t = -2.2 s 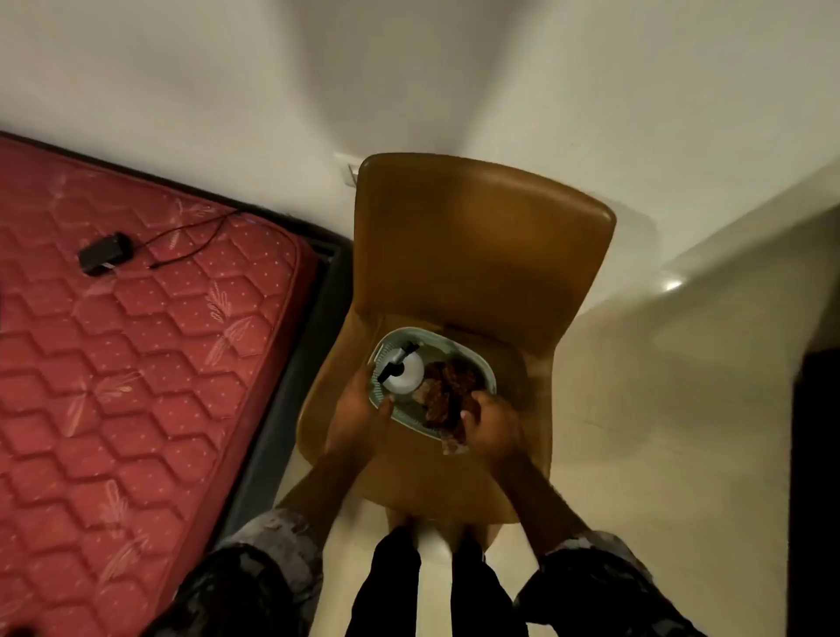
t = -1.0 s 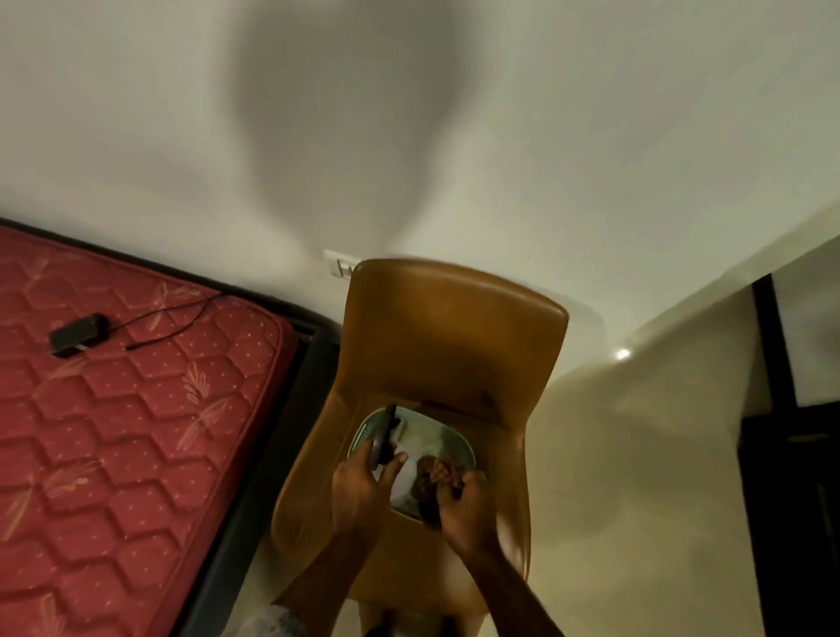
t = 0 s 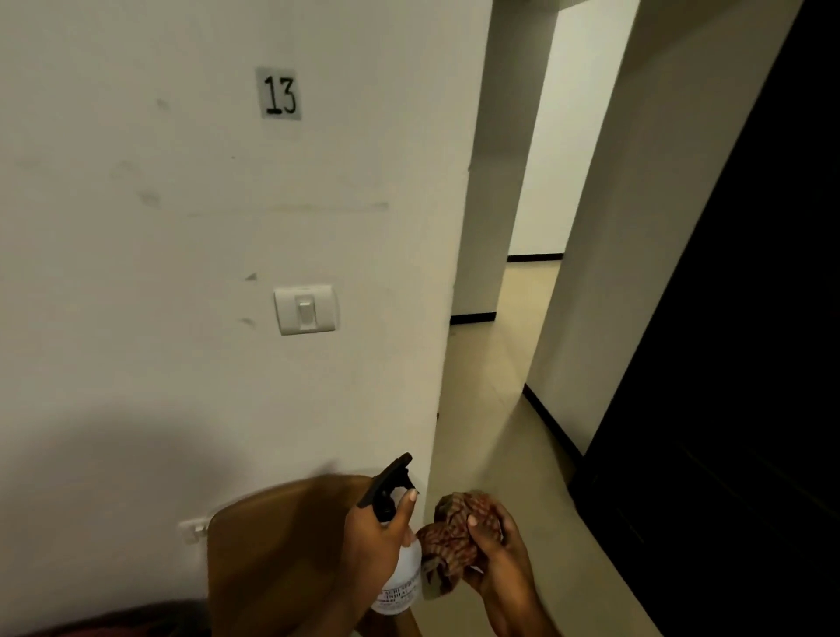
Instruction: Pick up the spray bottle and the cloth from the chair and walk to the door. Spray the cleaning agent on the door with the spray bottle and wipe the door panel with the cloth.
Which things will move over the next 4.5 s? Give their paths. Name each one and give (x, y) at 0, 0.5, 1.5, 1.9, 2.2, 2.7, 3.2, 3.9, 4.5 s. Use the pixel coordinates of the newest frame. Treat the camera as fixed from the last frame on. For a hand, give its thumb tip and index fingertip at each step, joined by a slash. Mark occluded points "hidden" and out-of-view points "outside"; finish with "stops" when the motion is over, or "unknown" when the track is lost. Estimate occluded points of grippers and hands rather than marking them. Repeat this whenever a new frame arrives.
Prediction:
white spray bottle with black trigger: (395, 552) (492, 528) (779, 471) (815, 421) (818, 387) outside outside outside outside
red checkered cloth: (455, 533) (573, 509) outside outside outside outside outside outside outside
left hand: (410, 496)/(406, 506) (522, 478)/(518, 503) (813, 430)/(810, 415) outside outside outside outside outside outside
right hand: (467, 522)/(479, 501) (579, 501)/(593, 477) outside outside outside outside outside outside outside

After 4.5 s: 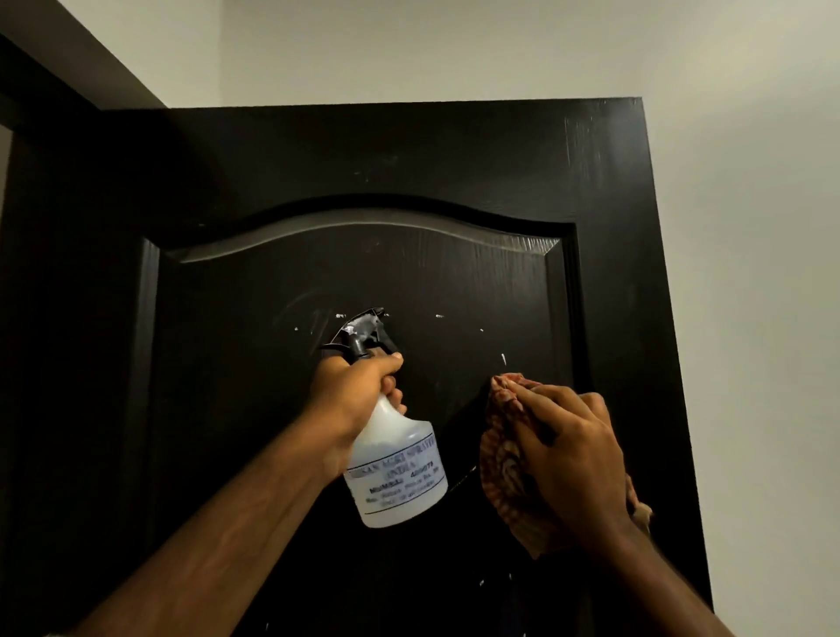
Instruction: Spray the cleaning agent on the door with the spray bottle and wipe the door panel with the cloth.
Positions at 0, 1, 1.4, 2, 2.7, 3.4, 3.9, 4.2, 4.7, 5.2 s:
white spray bottle with black trigger: (387, 443) (371, 509) (366, 492) (379, 471) (314, 479) (231, 501) (193, 498) (178, 465) (178, 493) (66, 524)
red checkered cloth: (517, 460) (515, 466) (512, 467) (514, 471) (490, 406) (434, 338) (381, 316) (370, 320) (405, 317) (275, 399)
left hand: (401, 360)/(394, 366) (390, 376)/(405, 399) (413, 391)/(402, 388) (414, 357)/(415, 404) (349, 358)/(356, 397) (280, 375)/(298, 395) (239, 373)/(256, 395) (229, 344)/(240, 372) (223, 375)/(229, 397) (100, 379)/(121, 407)
right hand: (511, 419)/(514, 388) (514, 424)/(518, 394) (512, 427)/(518, 396) (510, 428)/(516, 400) (380, 404)/(384, 382) (319, 323)/(319, 308) (269, 292)/(273, 275) (269, 314)/(279, 309) (308, 297)/(309, 284) (134, 438)/(143, 424)

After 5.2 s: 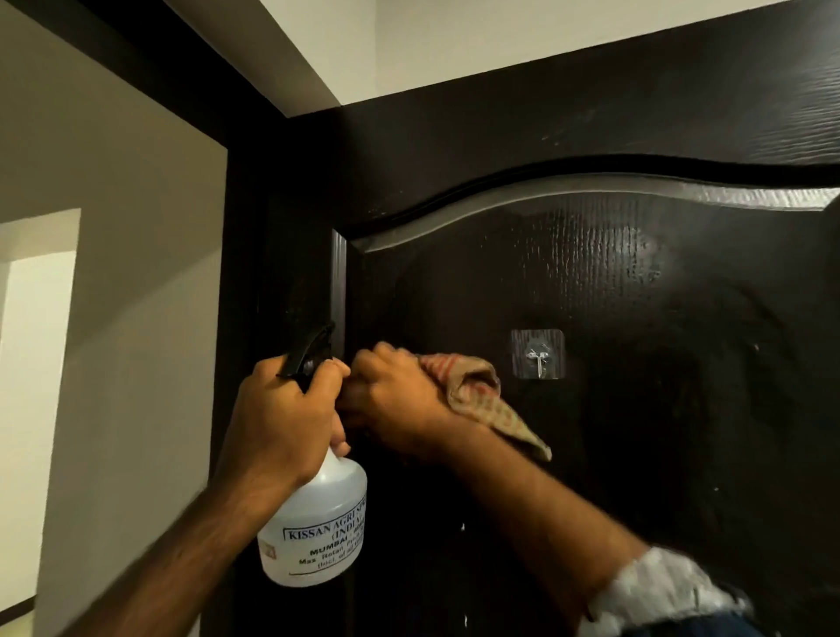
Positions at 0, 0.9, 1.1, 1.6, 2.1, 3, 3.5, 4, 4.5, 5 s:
white spray bottle with black trigger: (316, 496) (256, 524) (230, 523) (325, 508) (401, 534) (442, 569) (408, 609) (421, 622) outside outside
red checkered cloth: (459, 387) (380, 290) (351, 378) (439, 387) (634, 278) (503, 425) (500, 463) (707, 393) outside outside
left hand: (330, 362)/(346, 389) (284, 387)/(295, 412) (246, 388)/(253, 428) (342, 378)/(354, 402) (418, 403)/(439, 420) (461, 424)/(470, 461) (432, 452)/(444, 481) (457, 462)/(470, 481) (610, 493)/(634, 511) (653, 593)/(666, 619)
right hand: (342, 418)/(346, 405) (283, 304)/(293, 290) (251, 393)/(257, 382) (343, 416)/(350, 403) (634, 237)/(634, 217) (502, 384)/(505, 369) (500, 404)/(508, 386) (744, 314)/(753, 305) (734, 587)/(726, 558) outside

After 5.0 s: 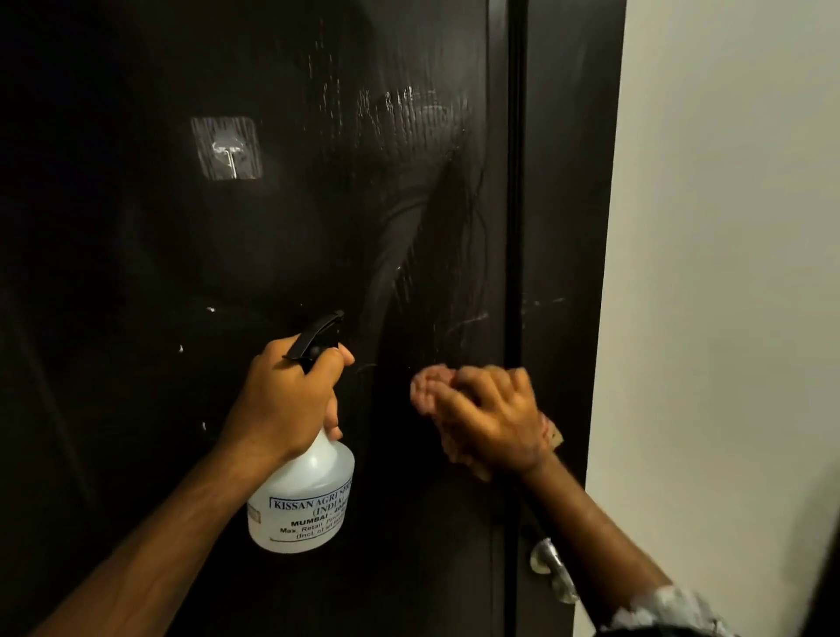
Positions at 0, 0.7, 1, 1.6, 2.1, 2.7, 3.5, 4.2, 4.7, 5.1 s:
white spray bottle with black trigger: (303, 470) (366, 505) (258, 534) (217, 548) (229, 468) (175, 493) (86, 533) (98, 595) (110, 556) (105, 574)
red checkered cloth: (459, 423) (471, 448) (450, 334) (384, 503) (362, 438) (336, 441) (236, 321) (224, 430) (279, 444) (363, 531)
left hand: (337, 351)/(348, 367) (404, 390)/(404, 410) (287, 407)/(306, 415) (234, 416)/(262, 418) (239, 401)/(263, 398) (187, 369)/(214, 373) (107, 386)/(130, 419) (121, 447)/(142, 462) (119, 415)/(154, 422) (112, 431)/(146, 430)
right hand: (446, 400)/(440, 380) (473, 413)/(480, 395) (462, 290)/(460, 273) (302, 506)/(301, 483) (325, 446)/(323, 426) (231, 429)/(232, 406) (217, 245)/(210, 223) (190, 386)/(191, 365) (194, 421)/(196, 401) (276, 559)/(268, 547)

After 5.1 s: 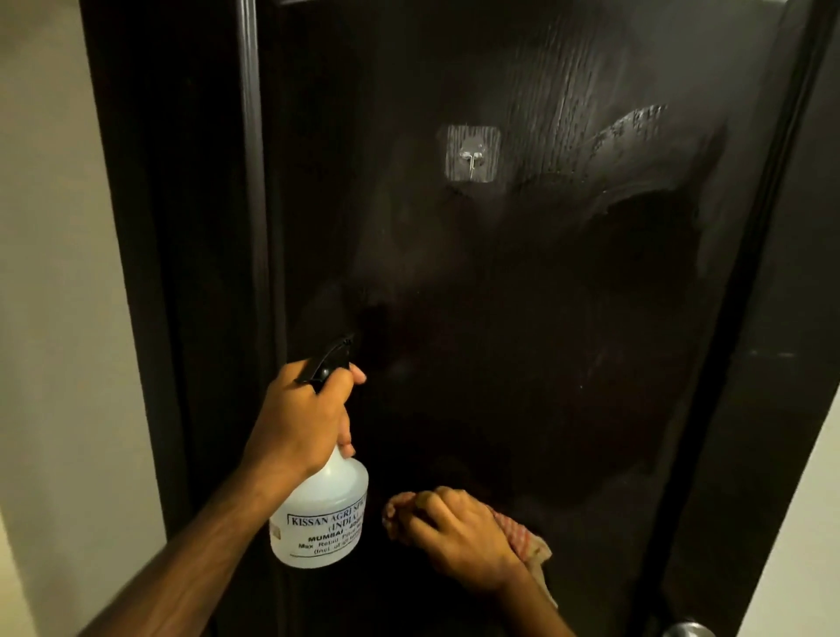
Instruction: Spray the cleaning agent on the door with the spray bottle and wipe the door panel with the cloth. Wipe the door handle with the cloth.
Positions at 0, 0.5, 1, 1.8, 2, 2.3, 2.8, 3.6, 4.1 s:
white spray bottle with black trigger: (322, 486) (297, 510) (339, 501) (435, 579) (410, 595) (371, 625) (290, 601) (431, 606) outside
red checkered cloth: (496, 532) (425, 294) (441, 444) (605, 416) (550, 546) (545, 580) (406, 493) (688, 497) (660, 610)
left hand: (340, 374)/(362, 380) (311, 394)/(334, 399) (330, 402)/(349, 423) (435, 466)/(461, 469) (413, 475)/(438, 478) (381, 497)/(409, 500) (310, 484)/(329, 508) (445, 511)/(474, 522) (562, 558)/(591, 575)
right hand: (414, 527)/(408, 513) (434, 225)/(436, 211) (343, 418)/(337, 401) (634, 377)/(638, 357) (519, 519)/(522, 511) (480, 570)/(466, 552) (321, 462)/(316, 447) (700, 468)/(690, 460) (654, 634)/(656, 588)

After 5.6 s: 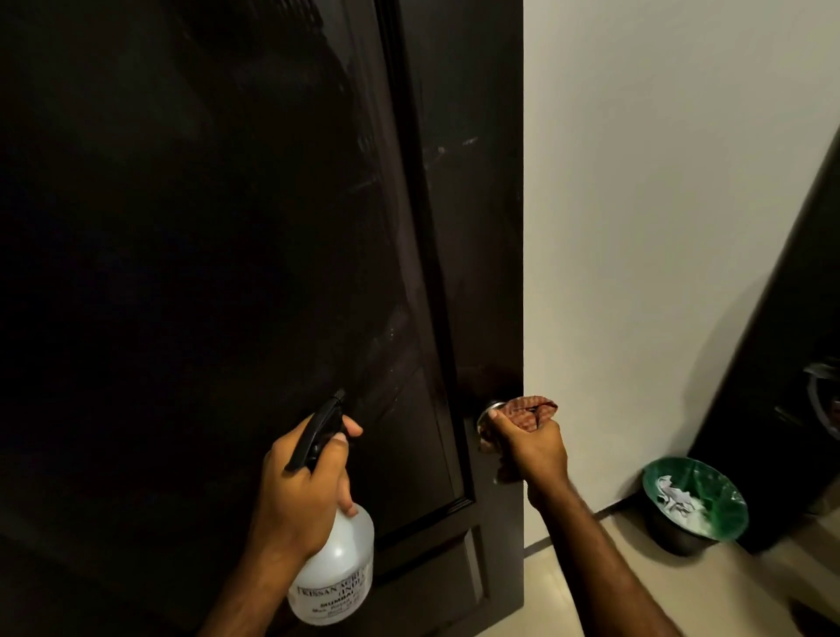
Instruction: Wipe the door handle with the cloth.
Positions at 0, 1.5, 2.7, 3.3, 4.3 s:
white spray bottle with black trigger: (332, 541) (320, 566) (315, 624) outside hidden
red checkered cloth: (522, 420) (509, 417) (518, 434) (649, 499) outside
dark wooden door: (249, 302) (249, 302) (208, 332) (250, 432) (267, 631)
left hand: (335, 439)/(358, 435) (322, 462)/(347, 460) (290, 514)/(315, 507) outside unknown
right hand: (487, 414)/(511, 423) (490, 440)/(512, 429) (489, 433)/(512, 432) (628, 477)/(633, 476) outside

